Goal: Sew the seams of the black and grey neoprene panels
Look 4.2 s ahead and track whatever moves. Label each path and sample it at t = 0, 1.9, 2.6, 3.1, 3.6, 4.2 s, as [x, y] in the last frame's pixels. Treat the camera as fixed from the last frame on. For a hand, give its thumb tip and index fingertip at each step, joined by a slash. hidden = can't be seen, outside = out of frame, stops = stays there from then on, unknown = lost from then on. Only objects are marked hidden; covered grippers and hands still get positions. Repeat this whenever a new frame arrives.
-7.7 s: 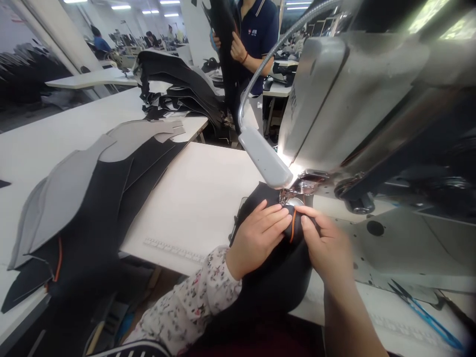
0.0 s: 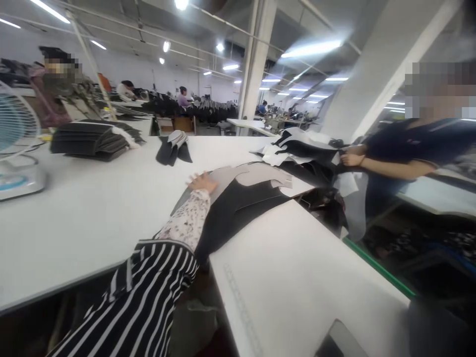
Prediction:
black and grey neoprene panel with orange trim: [223, 201] outside outside outside outside outside
left hand: [220, 181]/[211, 172] outside outside outside outside outside

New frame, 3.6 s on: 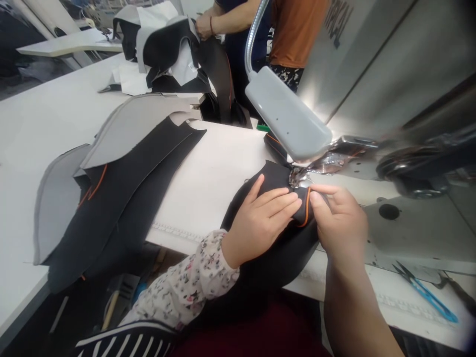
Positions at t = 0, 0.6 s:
black and grey neoprene panel with orange trim: [274, 253] [282, 229]
left hand: [291, 214]/[302, 202] [270, 220]/[249, 189]
right hand: [313, 196]/[312, 189] [307, 237]/[311, 223]

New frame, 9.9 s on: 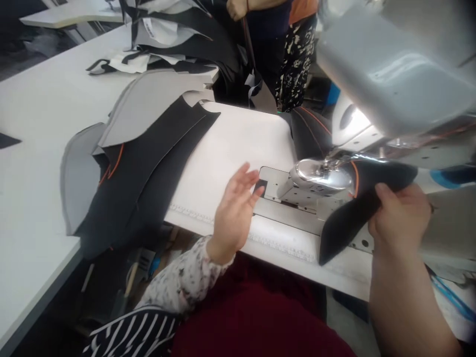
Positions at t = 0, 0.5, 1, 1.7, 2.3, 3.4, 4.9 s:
black and grey neoprene panel with orange trim: [357, 206] [333, 203] [300, 137] stops
black and grey neoprene panel with orange trim: [141, 164] [141, 164] [141, 164] [165, 150] [224, 208] [308, 255] [293, 235]
right hand: [372, 183]/[379, 175] [345, 205]/[378, 185] unknown

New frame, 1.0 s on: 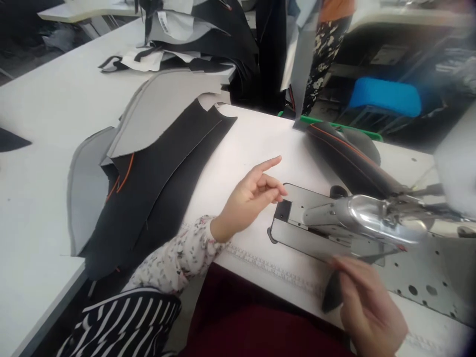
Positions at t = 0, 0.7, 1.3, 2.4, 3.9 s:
black and grey neoprene panel with orange trim: [160, 174] [177, 157] [242, 233] [375, 346] [341, 297]
left hand: [276, 187]/[278, 156] [178, 123]/[169, 119] [258, 192]/[252, 170] outside/[393, 345] [384, 261]/[418, 260]

